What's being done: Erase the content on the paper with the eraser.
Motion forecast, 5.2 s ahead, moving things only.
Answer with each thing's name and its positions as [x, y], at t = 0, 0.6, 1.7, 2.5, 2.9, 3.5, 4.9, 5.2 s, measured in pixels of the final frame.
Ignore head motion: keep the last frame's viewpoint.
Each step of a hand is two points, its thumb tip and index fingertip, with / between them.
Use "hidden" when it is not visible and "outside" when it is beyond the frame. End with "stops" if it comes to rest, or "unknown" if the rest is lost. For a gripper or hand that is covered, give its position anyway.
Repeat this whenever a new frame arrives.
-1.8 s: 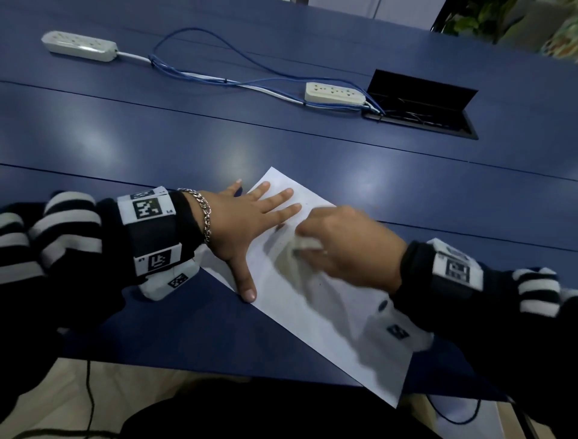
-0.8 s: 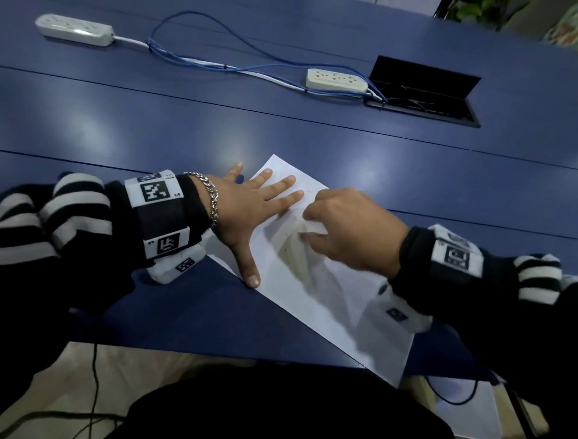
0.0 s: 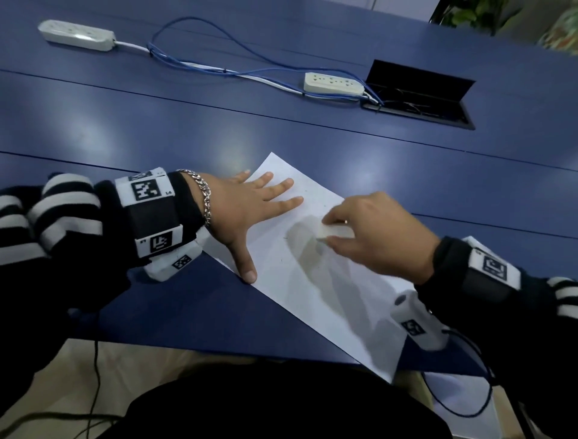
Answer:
white sheet of paper: [322, 258] [322, 258] [322, 258] [322, 258] [322, 258] [323, 253] [332, 237] [331, 240]
white rectangular eraser: [336, 232] [294, 238] [310, 278] [316, 250] [325, 231] [343, 232] [327, 233] [323, 236]
left hand: [253, 283]/[299, 195] [270, 295]/[292, 196] [268, 303]/[310, 212] [268, 303]/[304, 207] [269, 303]/[305, 208] [284, 296]/[305, 209] [291, 305]/[298, 205] [295, 309]/[298, 205]
right hand: [323, 238]/[326, 224] [285, 245]/[291, 238] [300, 290]/[299, 286] [303, 261]/[313, 257] [315, 238]/[316, 229] [329, 239]/[333, 227] [316, 242]/[321, 233] [312, 245]/[319, 237]

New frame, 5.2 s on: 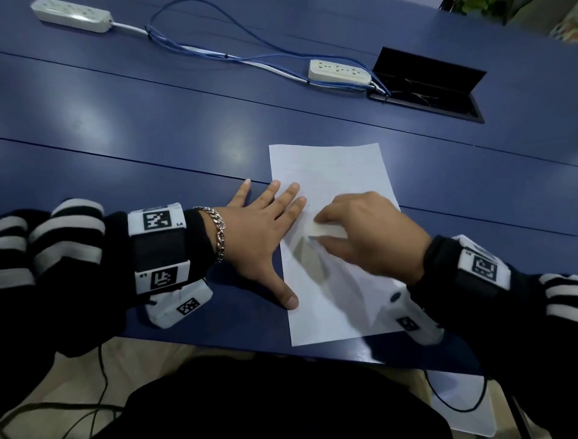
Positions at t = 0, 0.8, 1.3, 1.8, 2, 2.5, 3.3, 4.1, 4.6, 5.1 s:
white sheet of paper: [336, 235] [353, 233] [349, 239] [349, 239] [349, 239] [349, 239] [349, 239] [349, 239] [341, 237] [340, 236]
white rectangular eraser: [327, 231] [345, 242] [311, 252] [306, 251] [304, 275] [309, 245] [320, 305] [315, 241] [365, 264] [332, 252]
left hand: [296, 305]/[301, 198] [290, 297]/[305, 202] [283, 315]/[299, 199] [282, 318]/[299, 199] [282, 316]/[299, 199] [271, 323]/[301, 211] [271, 322]/[299, 210] [278, 319]/[300, 204] [308, 284]/[294, 211] [312, 298]/[311, 196]
right hand: [315, 240]/[322, 231] [332, 250]/[338, 243] [300, 261]/[309, 257] [300, 262]/[298, 257] [298, 282]/[295, 282] [298, 258]/[295, 250] [315, 316]/[304, 304] [303, 249]/[314, 248] [356, 273]/[347, 259] [320, 260]/[327, 256]

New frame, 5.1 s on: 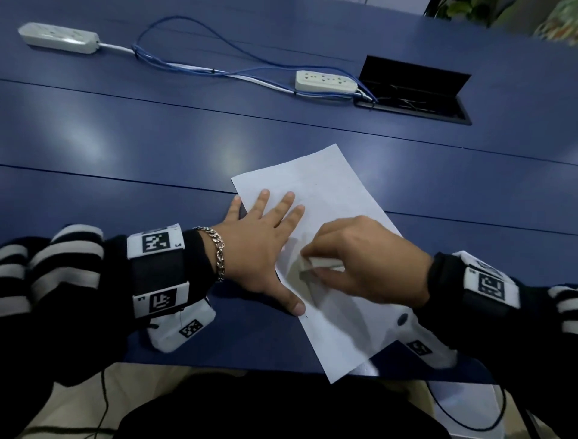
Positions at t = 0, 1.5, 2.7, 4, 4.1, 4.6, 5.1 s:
white sheet of paper: [328, 248] [337, 244] [327, 254] [328, 250] [328, 250] [330, 290] [339, 302]
white rectangular eraser: [322, 263] [318, 243] [376, 275] [297, 289] [299, 271] [342, 252] [314, 229]
left hand: [303, 312]/[300, 206] [282, 261]/[320, 222] [248, 253]/[268, 183] [256, 309]/[273, 210] [256, 309]/[275, 210] [259, 314]/[282, 218] [265, 322]/[281, 218]
right hand: [310, 272]/[317, 268] [307, 253]/[309, 242] [360, 287]/[362, 271] [287, 303]/[289, 291] [287, 289]/[289, 275] [331, 263]/[327, 245] [304, 239]/[301, 224]

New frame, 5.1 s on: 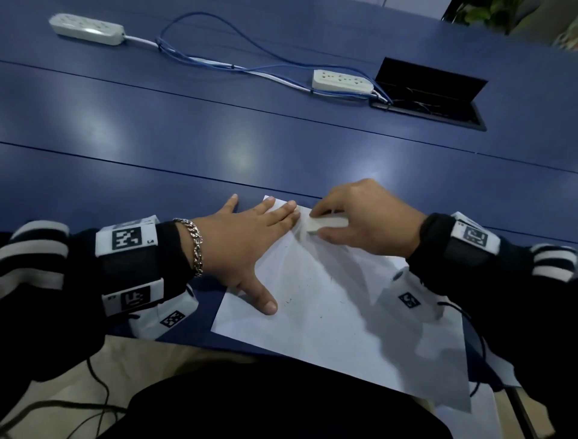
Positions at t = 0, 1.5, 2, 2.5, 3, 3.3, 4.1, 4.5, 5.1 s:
white sheet of paper: [349, 295] [346, 290] [346, 290] [346, 290] [346, 290] [346, 290] [346, 290] [346, 290] [352, 254]
white rectangular eraser: [327, 224] [321, 210] [308, 206] [311, 192] [313, 210] [312, 230] [301, 240] [305, 232] [351, 259]
left hand: [276, 310]/[294, 211] [263, 302]/[280, 201] [261, 306]/[281, 201] [260, 307]/[280, 202] [262, 307]/[280, 202] [264, 305]/[282, 203] [263, 310]/[282, 201] [265, 310]/[283, 201] [278, 273]/[289, 192]
right hand: [316, 233]/[314, 219] [313, 219]/[309, 209] [299, 215]/[296, 207] [305, 196]/[304, 190] [301, 218]/[305, 210] [303, 240]/[301, 229] [292, 251]/[298, 247] [295, 243]/[303, 236] [345, 271]/[336, 257]

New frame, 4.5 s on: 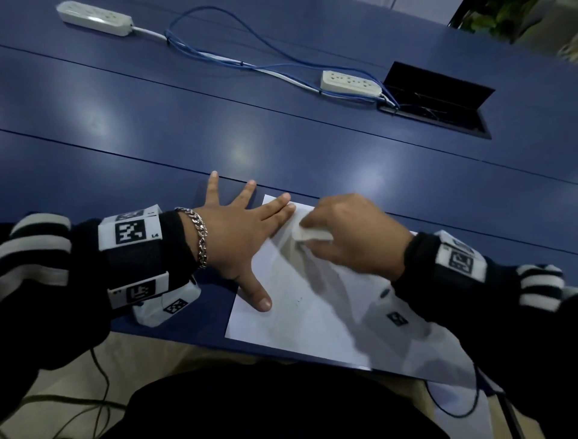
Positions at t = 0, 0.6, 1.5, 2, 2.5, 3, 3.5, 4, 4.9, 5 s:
white sheet of paper: [352, 291] [360, 258] [356, 254] [356, 254] [362, 245] [362, 245] [359, 246] [359, 256] stops
white rectangular eraser: [312, 234] [358, 263] [317, 242] [325, 278] [328, 267] [323, 255] [335, 257] [312, 261] [319, 248] [344, 238]
left hand: [270, 312]/[291, 202] [284, 274]/[297, 193] [274, 301]/[295, 203] [274, 300]/[293, 201] [277, 292]/[303, 212] [277, 294]/[300, 209] [279, 293]/[304, 203] [272, 299]/[293, 199] stops
right hand: [302, 245]/[310, 238] [352, 275]/[342, 260] [307, 251]/[315, 246] [317, 286]/[313, 276] [316, 278]/[317, 266] [312, 266]/[318, 257] [323, 268]/[327, 257] [299, 270]/[301, 259] [309, 256]/[308, 241] [331, 248]/[329, 233]

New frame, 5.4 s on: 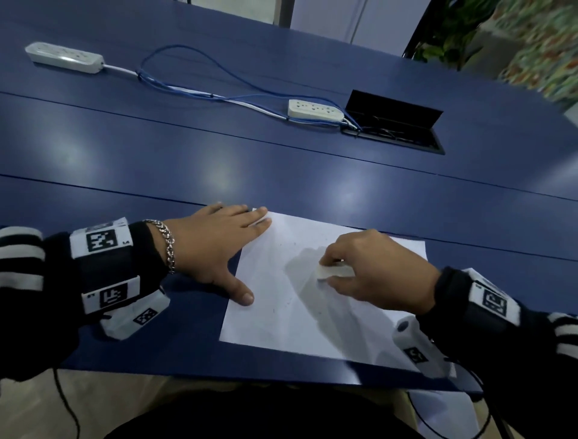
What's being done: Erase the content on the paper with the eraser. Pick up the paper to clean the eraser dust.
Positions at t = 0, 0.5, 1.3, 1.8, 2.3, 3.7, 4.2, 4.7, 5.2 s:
white sheet of paper: [338, 288] [336, 290] [336, 290] [336, 290] [337, 335] [312, 296] [315, 296] [315, 296] [318, 313]
white rectangular eraser: [336, 272] [282, 242] [287, 249] [298, 264] [302, 250] [450, 271] [447, 289] stops
left hand: [254, 300]/[270, 215] [252, 312]/[262, 215] [252, 314]/[262, 213] [251, 314]/[262, 215] [261, 305]/[270, 223] [241, 256]/[233, 194] [228, 250]/[214, 213] [214, 241]/[219, 241] [224, 280]/[229, 258]
right hand: [324, 280]/[324, 267] [272, 254]/[276, 244] [277, 260]/[278, 252] [290, 272]/[283, 261] [294, 258]/[288, 245] [441, 269]/[443, 269] [441, 285]/[443, 276] [444, 325]/[434, 307] [420, 326]/[409, 338]

